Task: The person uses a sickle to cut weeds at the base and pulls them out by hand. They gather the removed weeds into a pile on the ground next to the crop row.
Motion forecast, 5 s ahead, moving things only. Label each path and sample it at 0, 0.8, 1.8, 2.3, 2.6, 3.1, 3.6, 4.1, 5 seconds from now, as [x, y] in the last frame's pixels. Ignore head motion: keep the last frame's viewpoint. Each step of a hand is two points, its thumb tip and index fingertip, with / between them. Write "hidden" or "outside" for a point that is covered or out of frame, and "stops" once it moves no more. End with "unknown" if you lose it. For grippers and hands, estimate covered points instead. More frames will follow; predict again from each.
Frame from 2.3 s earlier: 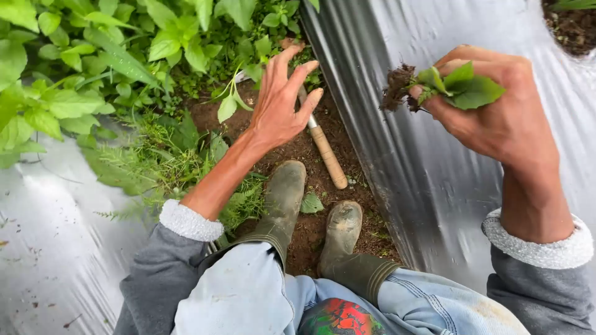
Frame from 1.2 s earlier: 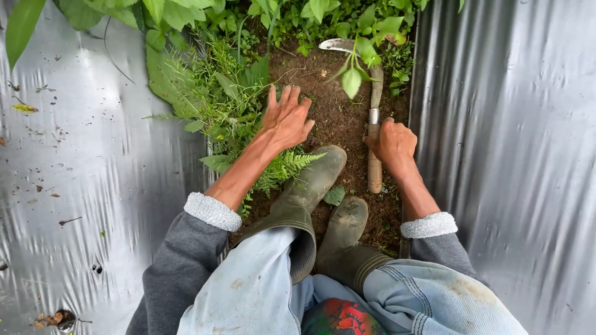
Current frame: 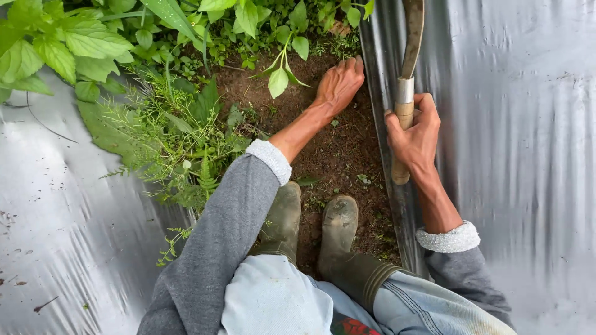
sickle with wooden handle: [406, 84] [395, 98] [395, 97] [395, 95] [396, 98] [396, 98] [395, 96] [393, 96] [352, 111]
thin weed sprig with pale leaves: [282, 60] [282, 60] [282, 60] [282, 60] [282, 60] [282, 60] [282, 60] [262, 37] [249, 70]
left hand: [351, 66]/[354, 62] [358, 82]/[359, 68] [362, 66]/[363, 39] [346, 57]/[343, 34] [358, 44]/[357, 39] [348, 70]/[349, 74] [351, 46]/[350, 45] [319, 46]/[326, 43] [275, 67]/[275, 71]
right hand: [390, 112]/[406, 110] [380, 123]/[394, 119] [381, 121]/[393, 119] [382, 118]/[394, 117] [381, 121]/[394, 119] [382, 122]/[394, 121] [380, 119]/[393, 118] [379, 119]/[393, 118] [350, 130]/[340, 133]

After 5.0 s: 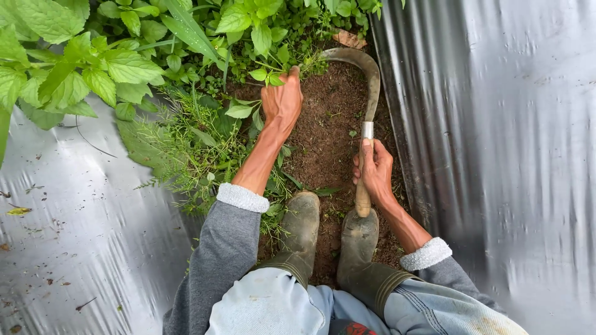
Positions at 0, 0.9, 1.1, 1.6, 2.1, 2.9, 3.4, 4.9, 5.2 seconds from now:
sickle with wooden handle: [369, 123] [352, 127] [364, 122] [363, 125] [374, 114] [384, 79] [369, 67] [369, 72] [356, 99]
thin weed sprig with pale leaves: [267, 87] [258, 101] [261, 116] [260, 117] [255, 105] stops
dry brown leaf: [349, 39] [349, 39] [349, 39] [349, 39] [339, 51] [324, 50] stops
left hand: [292, 83]/[292, 86] [282, 118]/[284, 123] [278, 135]/[280, 133] [279, 138]/[282, 121] [292, 137]/[295, 128] [288, 132]/[294, 125] [287, 128]/[290, 126] [277, 133]/[285, 126] [277, 131]/[285, 124]
right hand: [367, 143]/[357, 145] [351, 144]/[341, 151] [359, 141]/[350, 146] [356, 145]/[350, 152] [362, 133]/[362, 136] [368, 99]/[369, 103] [357, 88]/[354, 94] [356, 92]/[355, 96] [347, 120]/[346, 123]

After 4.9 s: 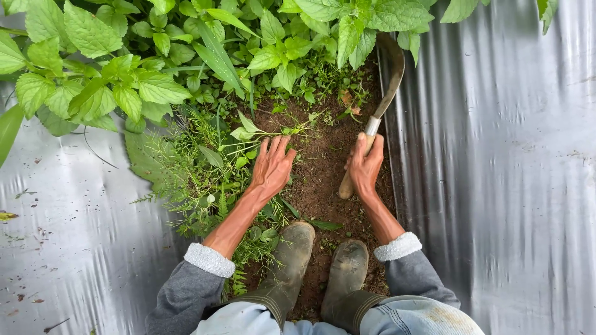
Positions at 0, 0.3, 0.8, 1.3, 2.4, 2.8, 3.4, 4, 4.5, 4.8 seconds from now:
sickle with wooden handle: [376, 119] [362, 141] [381, 132] [382, 104] [366, 152] [347, 159] [377, 166] [374, 152] [341, 172] [354, 158]
thin weed sprig with pale leaves: [265, 134] [265, 134] [265, 134] [265, 134] [265, 134] [265, 134] [247, 122] [232, 126] [219, 133] [215, 138]
dry brown leaf: [347, 100] [347, 100] [347, 100] [347, 100] [347, 100] [347, 100] [347, 100] [347, 100] [299, 141] [284, 165]
left hand: [281, 162]/[289, 156] [282, 161]/[290, 155] [280, 161]/[289, 155] [285, 162]/[292, 157] [294, 158]/[299, 153] [319, 134]/[342, 115] [304, 104]/[310, 100] [286, 114]/[294, 110] [272, 145]/[275, 146] [263, 155]/[268, 156]
right hand: [363, 135]/[361, 138] [351, 159]/[349, 162] [366, 148]/[365, 151] [370, 120]/[366, 125] [357, 170]/[352, 174] [345, 178]/[340, 183] [371, 189]/[365, 183] [361, 171]/[353, 173] [339, 192]/[333, 201] [347, 177]/[340, 185]

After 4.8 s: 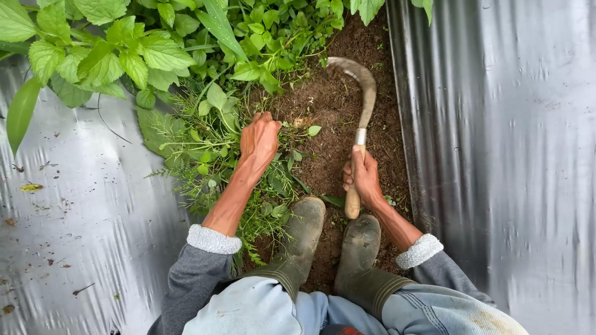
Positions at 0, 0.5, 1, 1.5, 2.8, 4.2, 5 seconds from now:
sickle with wooden handle: [362, 129] [331, 156] [367, 123] [360, 123] [355, 124] [331, 123] [327, 120]
pile of mixed green weeds: [228, 158] [226, 159] [217, 175] [204, 181] [207, 173] stops
left hand: [271, 129]/[275, 131] [268, 146]/[282, 129] [271, 150]/[269, 142] [261, 189]/[261, 160] [262, 165]/[256, 153] stops
right hand: [356, 149]/[348, 158] [336, 176]/[335, 185] [361, 154]/[354, 163] [341, 160]/[346, 164] [339, 165]/[342, 165] [320, 165]/[321, 164] [313, 161]/[316, 162]

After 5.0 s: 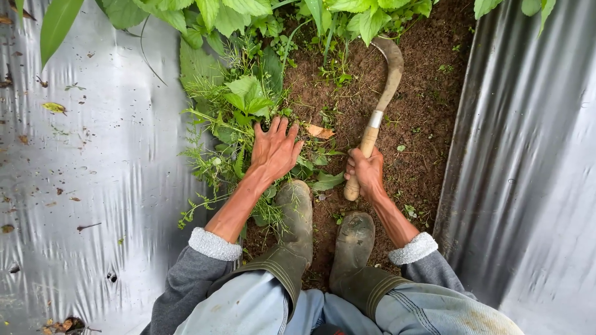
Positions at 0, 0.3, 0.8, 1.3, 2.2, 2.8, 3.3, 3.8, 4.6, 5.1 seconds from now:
sickle with wooden handle: [378, 113] [373, 111] [356, 125] [335, 147] [385, 134] [399, 117] [397, 126] [340, 149] [357, 99] [342, 112]
pile of mixed green weeds: [244, 138] [244, 138] [244, 138] [244, 138] [244, 138] [244, 138] [243, 134] [248, 140] [226, 142] [227, 138]
long grass-like weed stalk: [290, 42] [290, 42] [290, 42] [290, 42] [317, 49] [321, 76] [312, 75] hidden hidden hidden
left hand: [299, 142]/[294, 129] [298, 143]/[292, 129] [291, 148]/[280, 133] [305, 131]/[327, 103] [332, 60]/[313, 60] [295, 134]/[292, 132] [258, 148]/[255, 134] [313, 108]/[303, 85] [277, 130]/[267, 118] [277, 132]/[263, 125]
right hand: [350, 152]/[353, 153] [349, 152]/[353, 153] [347, 170]/[350, 170] [341, 192]/[342, 191] [366, 175]/[370, 175] [374, 158]/[377, 159] [369, 166]/[375, 168] [352, 195]/[352, 194] [351, 125]/[339, 142] [342, 140]/[334, 157]

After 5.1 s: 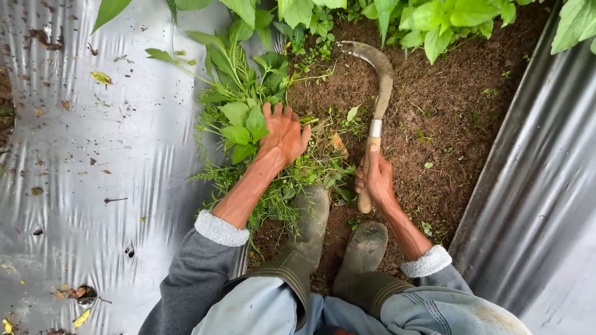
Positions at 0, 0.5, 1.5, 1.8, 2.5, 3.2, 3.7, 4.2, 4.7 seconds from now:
sickle with wooden handle: [377, 121] [382, 118] [365, 95] [379, 80] [363, 111] [352, 119] [348, 149] [365, 144] [385, 131]
right hand: [373, 149]/[361, 165] [379, 146]/[364, 160] [364, 123]/[353, 142] [372, 107]/[358, 124] [363, 138]/[352, 156] [355, 147]/[351, 168] [356, 175]/[354, 193] [371, 172]/[366, 189] [384, 156]/[374, 176]

